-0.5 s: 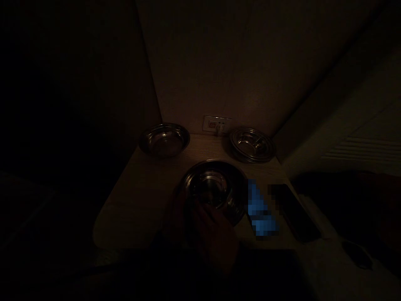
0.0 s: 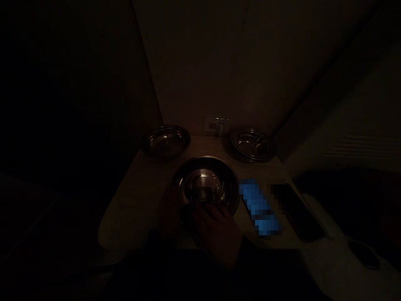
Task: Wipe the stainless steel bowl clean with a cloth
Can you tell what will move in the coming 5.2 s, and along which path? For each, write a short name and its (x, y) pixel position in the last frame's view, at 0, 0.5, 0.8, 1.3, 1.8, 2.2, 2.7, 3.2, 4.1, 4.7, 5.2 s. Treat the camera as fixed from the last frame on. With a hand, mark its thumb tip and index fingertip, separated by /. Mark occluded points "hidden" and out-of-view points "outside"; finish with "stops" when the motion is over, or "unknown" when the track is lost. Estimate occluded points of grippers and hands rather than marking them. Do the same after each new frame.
dark cloth: (193, 216) (186, 210) (186, 217) (194, 221) (190, 215) (192, 214) (189, 212) (188, 206) (189, 205) (188, 205) (203, 212)
left hand: (175, 193)/(177, 182) (169, 186)/(176, 178) (174, 188)/(175, 180) (185, 192)/(179, 180) (180, 191)/(177, 178) (182, 180)/(178, 169) (192, 181)/(188, 173) unknown
right hand: (195, 226)/(189, 212) (181, 223)/(180, 202) (183, 228)/(183, 207) (196, 228)/(191, 214) (192, 226)/(187, 209) (198, 222)/(190, 211) (191, 218)/(188, 207) (188, 217)/(184, 201) (187, 218)/(184, 201) (184, 222)/(183, 201) (204, 225)/(200, 209)

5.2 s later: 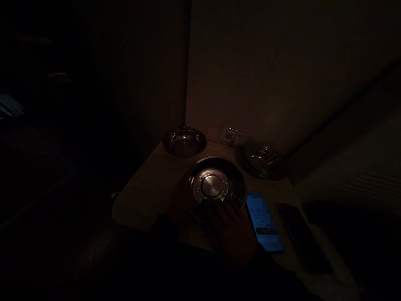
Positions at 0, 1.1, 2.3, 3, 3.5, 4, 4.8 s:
dark cloth: (208, 212) (206, 211) (195, 202) (196, 203) (194, 202) (213, 216) (215, 217)
right hand: (207, 225)/(205, 209) (204, 226)/(201, 208) (193, 214)/(192, 198) (190, 220)/(191, 197) (187, 218)/(190, 197) (216, 235)/(209, 217) (217, 229)/(209, 215)

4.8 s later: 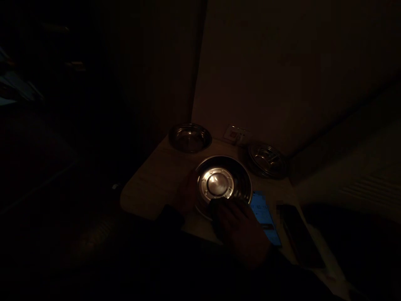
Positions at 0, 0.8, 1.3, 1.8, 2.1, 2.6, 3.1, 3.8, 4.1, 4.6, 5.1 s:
stainless steel bowl: (224, 188) (225, 188) (221, 189) (219, 184) (215, 182) (222, 187) stops
dark cloth: (219, 211) (206, 206) (218, 212) (209, 205) (201, 202) (212, 207) (203, 197) (200, 194) (216, 208) (209, 203) (215, 195)
right hand: (220, 222)/(212, 208) (205, 218)/(202, 201) (219, 218)/(211, 207) (211, 212)/(205, 201) (203, 207)/(198, 196) (211, 217)/(205, 206) (197, 208)/(195, 192) (192, 205)/(194, 188) (213, 218)/(207, 205) (204, 211)/(203, 197) (210, 205)/(207, 192)

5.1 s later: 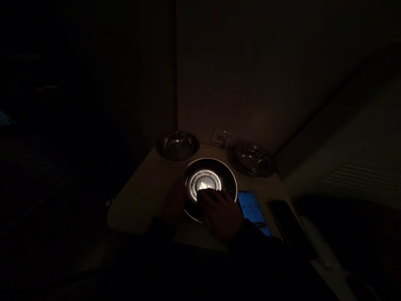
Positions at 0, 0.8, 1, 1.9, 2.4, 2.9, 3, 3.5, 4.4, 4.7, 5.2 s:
dark cloth: (204, 200) (199, 186) (195, 200) (212, 210) (211, 208) (198, 210) (209, 211) (195, 207) (192, 205) (192, 207) (211, 210)
right hand: (200, 211)/(197, 198) (198, 192)/(196, 180) (194, 210)/(190, 199) (205, 227)/(201, 209) (208, 220)/(203, 210) (201, 222)/(198, 207) (206, 225)/(203, 210) (194, 223)/(190, 202) (190, 219)/(188, 198) (192, 222)/(189, 202) (210, 221)/(204, 211)

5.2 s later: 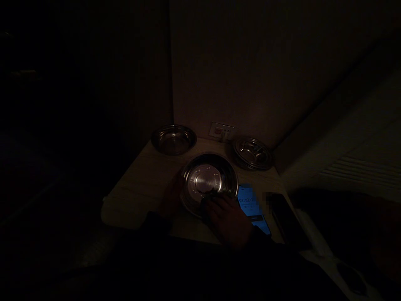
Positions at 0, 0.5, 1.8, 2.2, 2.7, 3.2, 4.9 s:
dark cloth: (209, 204) (189, 200) (189, 194) (199, 206) (196, 205) (198, 207) (198, 202)
right hand: (208, 215)/(201, 205) (189, 213)/(185, 197) (183, 211)/(183, 191) (191, 220)/(191, 202) (190, 218)/(190, 200) (194, 223)/(192, 203) (195, 215)/(191, 203)

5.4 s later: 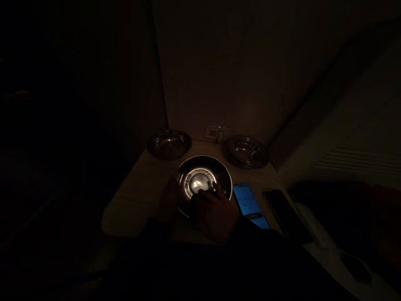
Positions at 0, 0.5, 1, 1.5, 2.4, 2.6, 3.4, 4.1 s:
dark cloth: (197, 204) (187, 192) (185, 196) (213, 202) (200, 201) (187, 193) (206, 202) (201, 182)
right hand: (195, 218)/(190, 205) (182, 208)/(179, 195) (183, 213)/(180, 198) (210, 215)/(207, 204) (199, 215)/(195, 201) (187, 207)/(184, 191) (201, 216)/(197, 205) (201, 192)/(202, 175)

